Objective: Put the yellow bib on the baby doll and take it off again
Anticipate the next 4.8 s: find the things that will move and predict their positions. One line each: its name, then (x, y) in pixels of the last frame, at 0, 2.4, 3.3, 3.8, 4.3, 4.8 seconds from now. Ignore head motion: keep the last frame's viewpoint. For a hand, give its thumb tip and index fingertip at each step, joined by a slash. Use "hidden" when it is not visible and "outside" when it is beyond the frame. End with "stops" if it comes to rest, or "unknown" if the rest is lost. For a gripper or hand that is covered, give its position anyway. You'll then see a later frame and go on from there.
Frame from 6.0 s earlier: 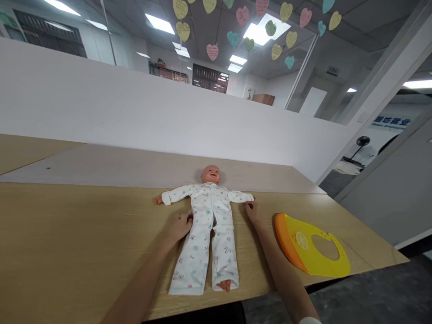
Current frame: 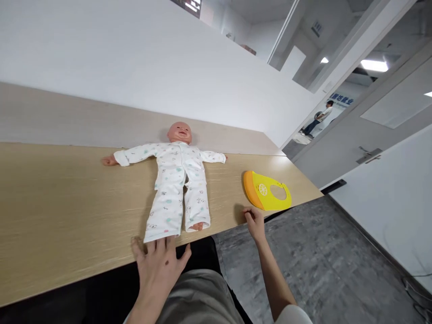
yellow bib with orange pocket: (265, 191) (255, 199) (265, 216) (256, 212) (205, 171) (191, 152)
left hand: (186, 243)/(174, 232) (174, 259)/(188, 250) (229, 191)/(229, 175) (237, 184)/(239, 166) (184, 127)/(179, 120) (169, 121)/(162, 107)
right hand: (248, 214)/(244, 214) (280, 185)/(278, 187) (289, 114)/(279, 130) (299, 106)/(275, 129) (240, 83)/(233, 101) (214, 92)/(211, 103)

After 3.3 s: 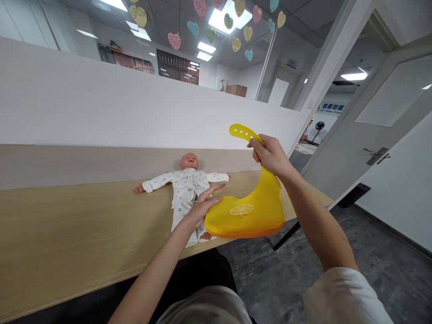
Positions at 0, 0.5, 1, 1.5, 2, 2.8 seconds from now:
yellow bib with orange pocket: (248, 208) (234, 200) (204, 181) (196, 171) (190, 173) (187, 170)
left hand: (224, 195)/(225, 185) (224, 186)/(226, 176) (189, 156)/(186, 152) (180, 153)/(175, 145) (176, 158)/(172, 153) (177, 157)/(172, 159)
right hand: (252, 138)/(250, 148) (247, 136)/(245, 148) (219, 125)/(219, 135) (208, 129)/(207, 136) (202, 146)/(201, 149) (203, 148)/(202, 150)

